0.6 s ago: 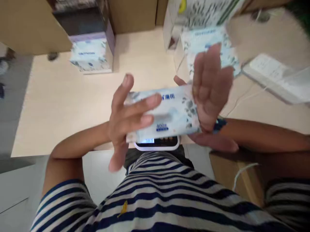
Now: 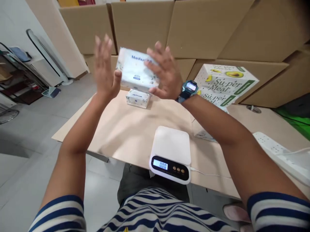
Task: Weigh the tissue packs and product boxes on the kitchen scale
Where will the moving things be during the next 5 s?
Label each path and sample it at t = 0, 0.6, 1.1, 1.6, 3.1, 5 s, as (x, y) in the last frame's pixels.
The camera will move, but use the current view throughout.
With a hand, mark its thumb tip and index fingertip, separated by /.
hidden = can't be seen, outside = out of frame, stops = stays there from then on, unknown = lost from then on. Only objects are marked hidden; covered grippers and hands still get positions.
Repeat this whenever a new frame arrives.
light blue Manhua tissue pack: (137, 69) (137, 90) (138, 85) stops
light blue Manhua tissue pack: (213, 116) (213, 116) (213, 116) (238, 118) (184, 139) (186, 137)
left hand: (121, 70)/(110, 52) (135, 94)/(125, 84) (143, 86)/(134, 75) unknown
right hand: (144, 96)/(143, 73) (145, 96)/(143, 86) (225, 104)/(233, 89) (274, 144)/(250, 126) (205, 175)/(205, 157) unknown

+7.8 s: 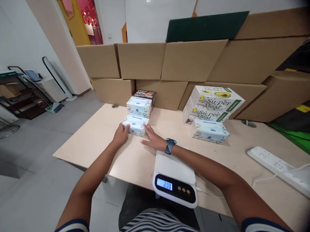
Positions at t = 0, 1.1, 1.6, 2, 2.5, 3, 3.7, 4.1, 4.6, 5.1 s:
light blue Manhua tissue pack: (209, 131) (220, 123) (180, 153) (186, 153) (185, 153) (185, 153) (185, 153) (175, 143) (134, 113) (137, 112)
left hand: (130, 124)/(127, 123) (217, 116)/(213, 113) (151, 151)/(156, 142) (151, 153)/(160, 146) (156, 155)/(161, 147) (156, 157)/(159, 148) (160, 157)/(159, 146) (164, 159)/(153, 134) (135, 123)/(121, 115) (135, 125)/(122, 115)
right hand: (136, 142)/(144, 124) (242, 128)/(234, 122) (202, 173)/(192, 153) (225, 167)/(200, 147) unknown

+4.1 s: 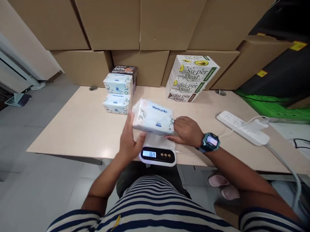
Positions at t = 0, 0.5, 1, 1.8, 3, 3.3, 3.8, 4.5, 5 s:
light blue Manhua tissue pack: (154, 117) (112, 94) (115, 93) stops
avocado Super Meal box: (195, 67) (195, 67) (195, 67) (195, 67) (195, 67) (195, 61) (179, 106) (164, 126) (164, 126)
left hand: (145, 134)/(132, 112) (115, 105)/(98, 98) (115, 106)/(99, 98) (186, 132)/(182, 116) (160, 92)/(153, 86) (182, 51)/(188, 61) (137, 132)/(154, 113) (116, 149)/(137, 130) (105, 147)/(124, 123)
right hand: (164, 138)/(171, 128) (129, 107)/(131, 102) (132, 109)/(134, 106) (140, 114)/(144, 107) (201, 82)/(206, 75) (207, 57)/(207, 59) (198, 167)/(214, 121) (191, 165)/(192, 136) (194, 164)/(198, 136)

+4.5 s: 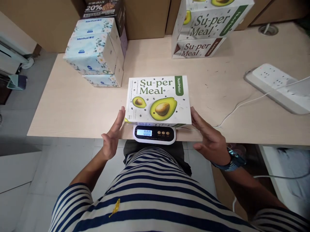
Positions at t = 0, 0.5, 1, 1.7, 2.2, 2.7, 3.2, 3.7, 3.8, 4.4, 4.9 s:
avocado Super Meal box: (158, 101) (159, 100) (159, 100) (159, 100) (146, 96) (92, 112) (95, 103) (93, 95) stops
avocado Super Meal box: (213, 16) (213, 16) (213, 16) (213, 16) (213, 16) (213, 16) (213, 16) (213, 16) (213, 16) outside outside
left hand: (95, 137)/(122, 110) (76, 138)/(101, 104) (77, 136)/(101, 104) (80, 142)/(105, 107) (100, 138)/(118, 107) (59, 133)/(76, 115) (77, 112)/(79, 101) (55, 114)/(51, 100) (47, 109)/(41, 88) unknown
right hand: (188, 146)/(195, 112) (193, 144)/(203, 110) (191, 144)/(204, 108) (189, 144)/(202, 110) (171, 134)/(184, 89) (106, 136)/(107, 110) (111, 117)/(107, 100) (131, 108)/(134, 81) (149, 92)/(159, 63) outside (208, 95)/outside

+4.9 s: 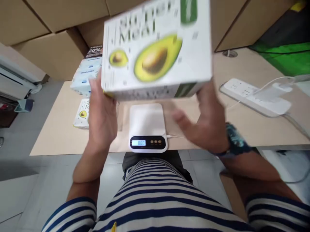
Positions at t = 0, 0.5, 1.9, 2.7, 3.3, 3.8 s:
avocado Super Meal box: (156, 52) (146, 110) (149, 109) (150, 109) stops
left hand: (93, 70)/(127, 51) (112, 131)/(124, 115) (117, 133)/(125, 112) (111, 133)/(121, 114) (112, 134)/(122, 115) (112, 130)/(122, 115)
right hand: (172, 111)/(190, 56) (158, 149)/(172, 117) (167, 135)/(172, 116) (170, 135)/(171, 122) (173, 135)/(172, 121) (174, 135)/(174, 118)

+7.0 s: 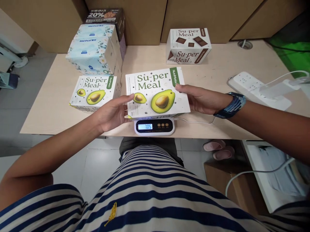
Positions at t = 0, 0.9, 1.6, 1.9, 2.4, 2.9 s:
avocado Super Meal box: (156, 93) (160, 92) (161, 94) (160, 96) (160, 96) (110, 84)
left hand: (139, 93)/(143, 96) (124, 84)/(140, 92) (124, 84)/(140, 95) (128, 86)/(141, 96) (133, 90)/(145, 95) (85, 83)/(96, 81)
right hand: (171, 86)/(162, 94) (187, 67)/(161, 90) (186, 69)/(161, 90) (177, 80)/(161, 95) (173, 82)/(161, 94) unknown

